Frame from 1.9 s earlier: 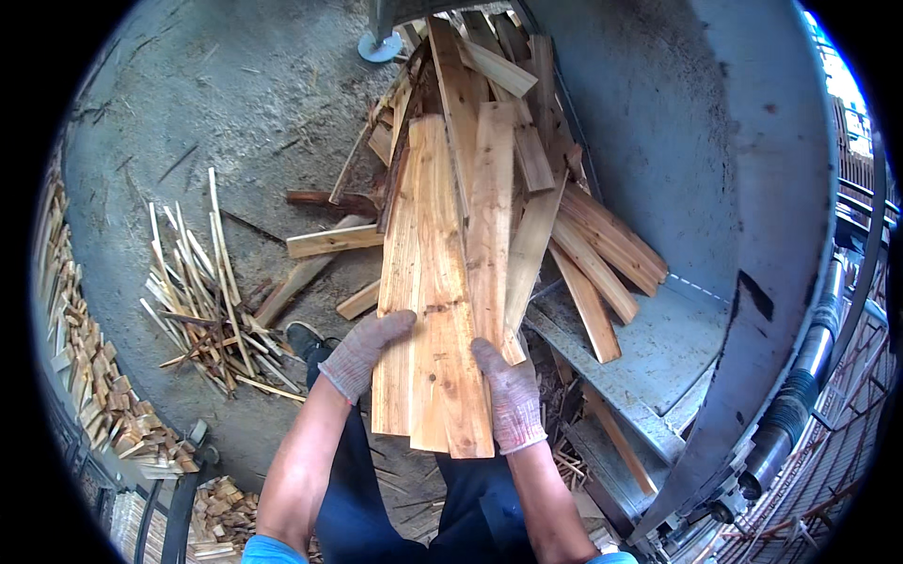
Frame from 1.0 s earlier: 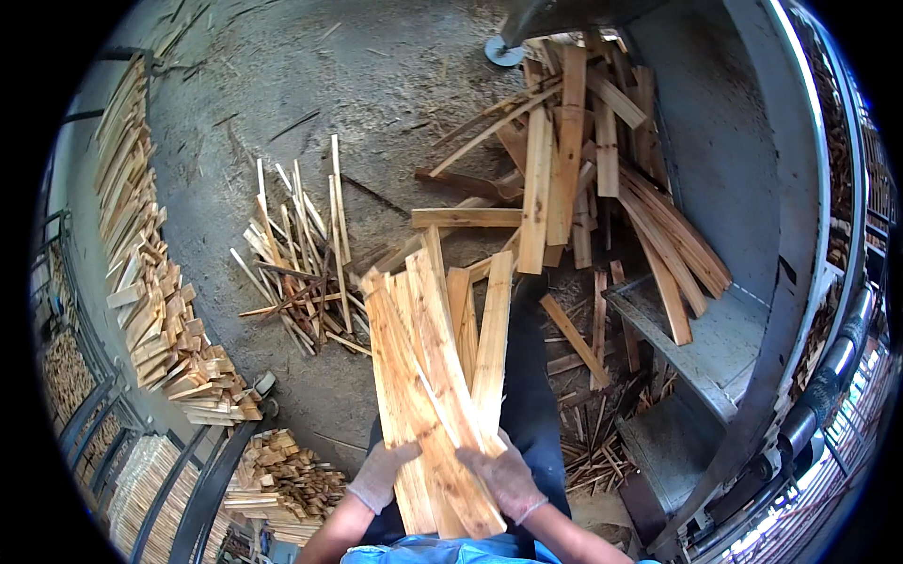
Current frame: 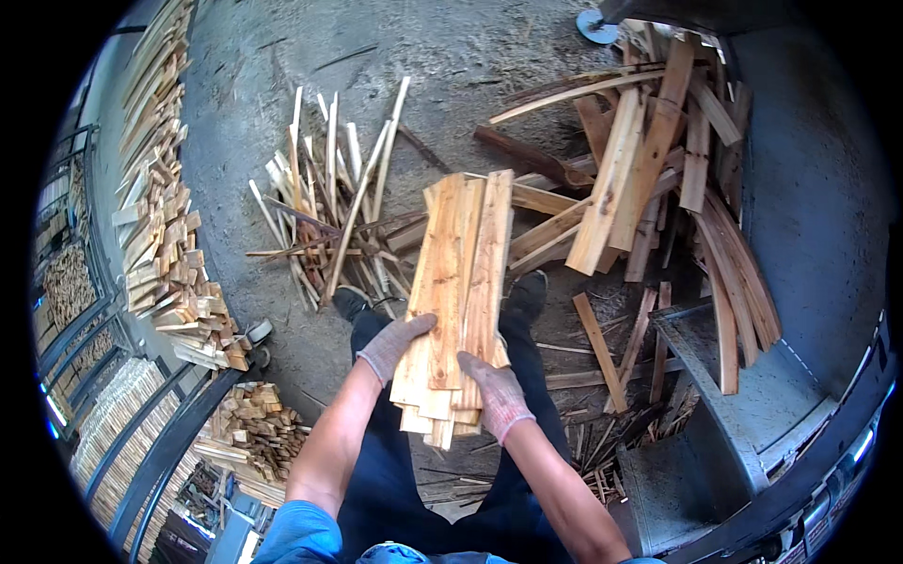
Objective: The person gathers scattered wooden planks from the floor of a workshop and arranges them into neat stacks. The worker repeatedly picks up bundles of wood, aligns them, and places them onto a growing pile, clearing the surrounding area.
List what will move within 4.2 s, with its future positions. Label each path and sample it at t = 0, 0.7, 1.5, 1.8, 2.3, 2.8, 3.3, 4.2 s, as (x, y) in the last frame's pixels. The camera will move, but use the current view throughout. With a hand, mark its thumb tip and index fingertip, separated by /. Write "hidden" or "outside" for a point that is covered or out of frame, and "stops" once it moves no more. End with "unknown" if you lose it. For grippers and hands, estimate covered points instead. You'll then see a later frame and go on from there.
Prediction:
bundle of wide pale planks: (454, 307) (222, 301) (190, 353) stops
small bundle of long planks: (736, 282) (736, 282) (736, 282) (736, 282) (736, 282) (736, 282) (738, 303) (722, 306)
left hand: (434, 320)/(443, 322) (259, 364)/(289, 335) (280, 383)/(291, 381) (199, 367)/(199, 372) (205, 378)/(215, 377) (215, 379)/(204, 369) (544, 386)/(547, 350) (730, 328)/(727, 334)
right hand: (462, 357)/(462, 359) (265, 413)/(286, 382) (272, 377)/(259, 348) (394, 340)/(406, 308) (472, 387)/(506, 368) (542, 370)/(575, 356) (764, 291)/(779, 294) (747, 280)/(734, 294)

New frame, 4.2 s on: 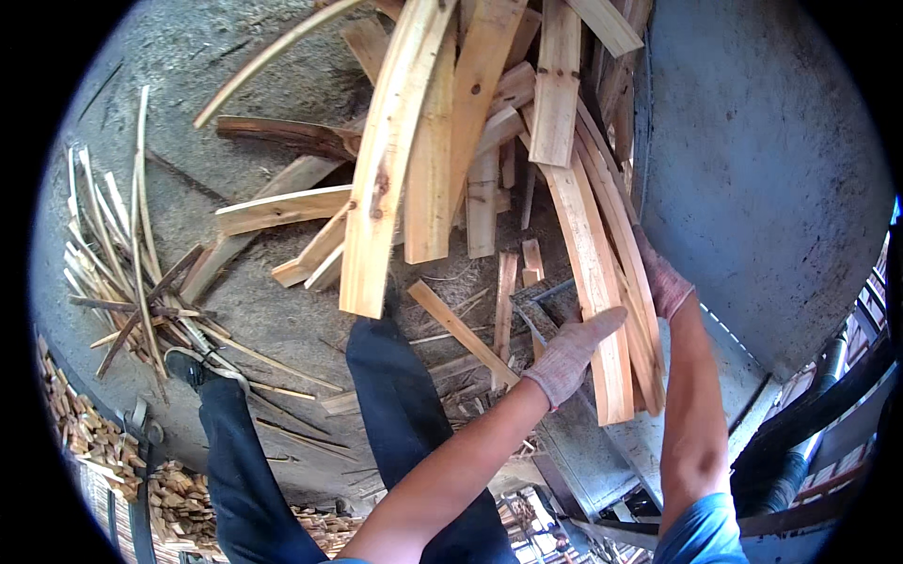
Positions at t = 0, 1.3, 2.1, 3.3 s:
small bundle of long planks: (604, 268) (241, 457) (101, 499) hidden
left hand: (620, 314)/(617, 308) outside/(317, 491) (107, 502)/(112, 485) (413, 159)/(391, 151)
right hand: (638, 233)/(619, 243) (299, 512)/(311, 461) (123, 497)/(112, 472) (448, 148)/(458, 163)

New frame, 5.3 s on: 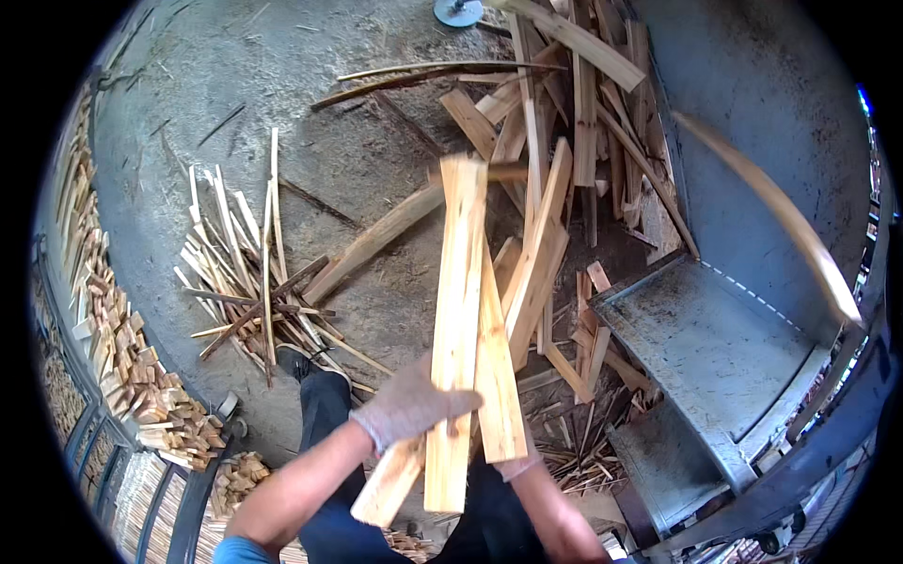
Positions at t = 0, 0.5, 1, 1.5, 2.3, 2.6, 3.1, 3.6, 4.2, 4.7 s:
bundle of mixed pale planks: (468, 345) (449, 360) (405, 337) (409, 404) (346, 429) (204, 418) (167, 455) (176, 451) hidden hidden
pale yellow plank: hidden hidden (345, 314) (287, 215) (287, 215) (287, 215) (287, 215) (287, 215) (287, 215) (317, 217)
orange-tinted plank: hidden hidden (460, 232) (460, 232) (460, 232) (460, 232) (460, 232) (460, 232) (459, 230) (395, 228)
left hand: (476, 392)/(463, 368) (438, 433)/(444, 432) (398, 368)/(410, 364) (432, 445)/(447, 440) (391, 466)/(405, 428) (261, 473)/(263, 437) (189, 480)/(199, 466) (283, 456)/(295, 444) (337, 285)/(326, 279) (329, 222)/(322, 229)
right hand: (490, 385)/(473, 371) (452, 443)/(499, 426) (444, 354)/(431, 363) (434, 471)/(472, 433) (396, 507)/(419, 473) (276, 520)/(261, 450) (187, 477)/(166, 452) (347, 389)/(347, 354) (461, 271)/(501, 249) (415, 290)/(432, 264)

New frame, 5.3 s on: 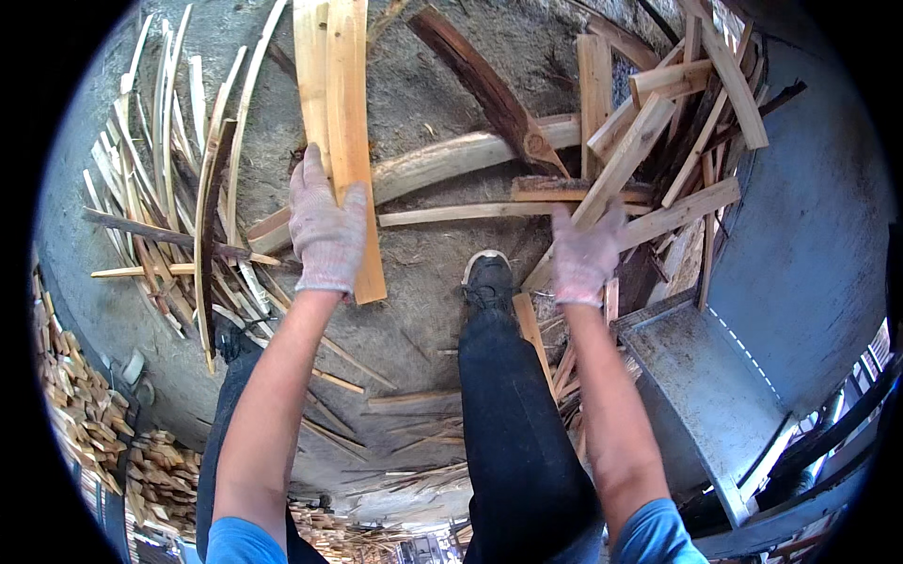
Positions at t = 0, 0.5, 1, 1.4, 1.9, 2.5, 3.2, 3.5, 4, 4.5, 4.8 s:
pale yellow plank: (313, 99) (316, 106) (316, 106) (316, 106) (316, 106) (316, 106) (316, 106) (316, 106) (321, 148) (363, 107) (363, 107)
orange-tinted plank: (351, 141) (349, 136) (349, 136) (349, 136) (349, 136) (349, 136) (349, 136) (349, 136) (340, 163) hidden hidden
cream-colored plank: (607, 186) (485, 149) (285, 183) (285, 183) (285, 183) (285, 183) (285, 183) (285, 183) (339, 156) (395, 128) (395, 128)
thin pale wood strip: (487, 211) (487, 211) (487, 211) (507, 242) (515, 330) (424, 383) (123, 230) stops
dark bark-covered slabs: (491, 96) (491, 96) (491, 96) (518, 159) (464, 222) (445, 175) (169, 175) (165, 223) stops
long pale plank: (677, 214) (677, 214) (677, 214) (677, 214) (677, 214) (677, 214) (677, 214) (677, 214) (677, 214) (628, 247) (580, 206)
left hand: (360, 182)/(322, 145) (515, 216)/(481, 183) (431, 239)/(424, 182) (469, 240)/(469, 228) (443, 384)/(434, 363) (394, 427)/(388, 409) (175, 366)/(155, 342) (260, 271)/(232, 233) (347, 169)/(304, 130) (375, 215)/(329, 167) (478, 417)/(431, 372)
right hand: (554, 209)/(615, 197) (484, 262)/(513, 225) (559, 209)/(565, 161) (570, 237)/(573, 202) (516, 283)/(521, 223) (490, 208)/(498, 193) (95, 195)/(146, 128) (319, 198)/(377, 170) (423, 224)/(443, 204) (583, 258)/(597, 258) (533, 273)/(552, 261)

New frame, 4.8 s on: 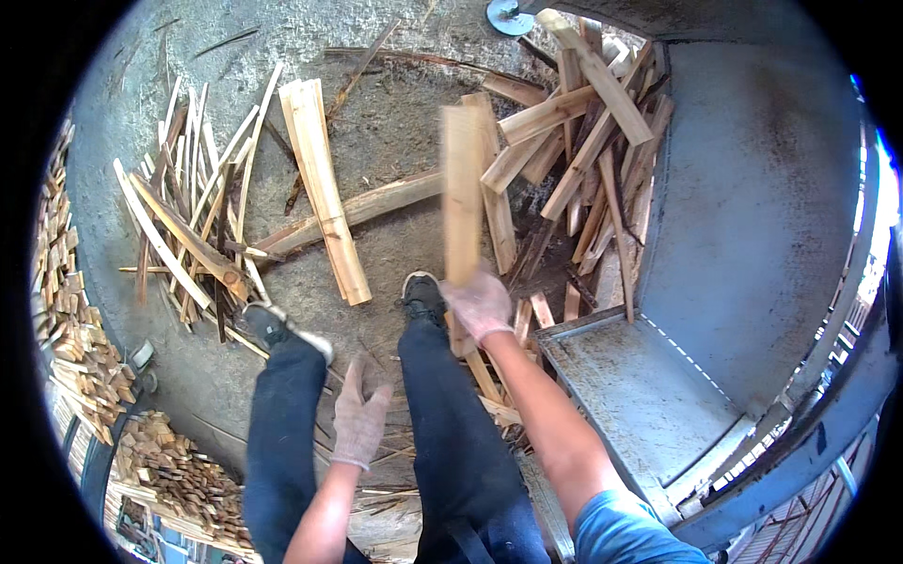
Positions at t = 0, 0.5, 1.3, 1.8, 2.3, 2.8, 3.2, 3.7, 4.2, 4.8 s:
long pale plank: (461, 226) (324, 185) stops
knotty orange plank: (547, 116) (547, 116) (540, 135) (441, 213) (369, 193) (365, 158) stops
narrow knotty pale plank: (578, 166) (578, 166) (587, 165) (476, 220) (414, 178) (400, 191) (366, 195) (396, 172) stops
brown edging stick: hidden hidden hidden (471, 258) (407, 223) (433, 282) (446, 246) (208, 272) (212, 247) (212, 247)
broad pale plank: (515, 159) (515, 159) (515, 159) (515, 159) (515, 159) (515, 159) (515, 159) (515, 159) (516, 148) (457, 173)
slim whitish plank: hidden hidden hidden hidden (548, 101) (548, 101) (548, 101) (548, 101) (553, 94) (511, 97)
left hand: (384, 385)/(356, 352) (368, 388)/(345, 351) (526, 166)/(513, 157) (396, 351)/(395, 343) (378, 309)/(371, 301) (421, 286)/(396, 267) (378, 303)/(350, 281) (235, 302)/(229, 296) (502, 199)/(473, 180) (453, 258)/(444, 256)
right hand: (445, 284)/(467, 277) (479, 253)/(518, 245) (552, 200)/(575, 200) (419, 353)/(450, 347) (440, 264)/(472, 236) (435, 314)/(464, 310) (421, 253)/(446, 245) (409, 157)/(449, 127) (543, 121)/(583, 104) (515, 142)/(521, 129)

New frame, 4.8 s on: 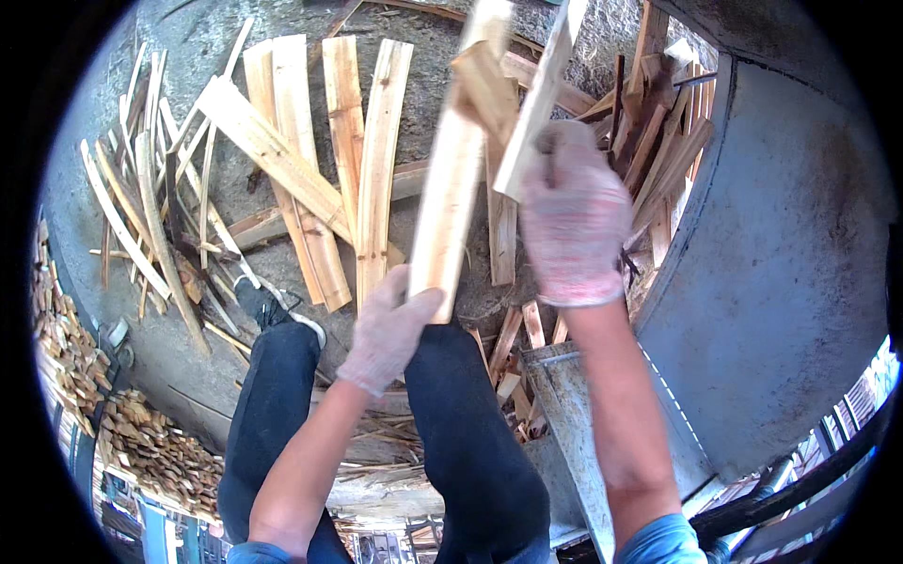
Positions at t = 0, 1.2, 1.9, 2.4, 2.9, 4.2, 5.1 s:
broad pale plank: (454, 176) (318, 145) (318, 145) (318, 145) (318, 145) (318, 145) hidden
slim whitish plank: (543, 92) (470, 100) (440, 146) (458, 143) (458, 143) (458, 143) hidden
tan flat plank: (502, 211) (453, 193) (409, 195) (386, 179) stops
bunch of thin bark sticks: hidden (588, 198) (588, 198) (599, 189) (601, 194) (385, 249) (88, 211)
left hand: (435, 291)/(426, 277) (459, 148)/(427, 133) (358, 323)/(341, 304) (431, 329)/(418, 301) (476, 305)/(463, 278) (415, 266)/(414, 251) (101, 221)/(89, 217)
right hand: (538, 154)/(549, 136) (446, 227)/(480, 222) (394, 216)/(420, 211) (598, 231)/(636, 235) (603, 225)/(632, 228) (405, 290)/(413, 257) (262, 359)/(274, 315)

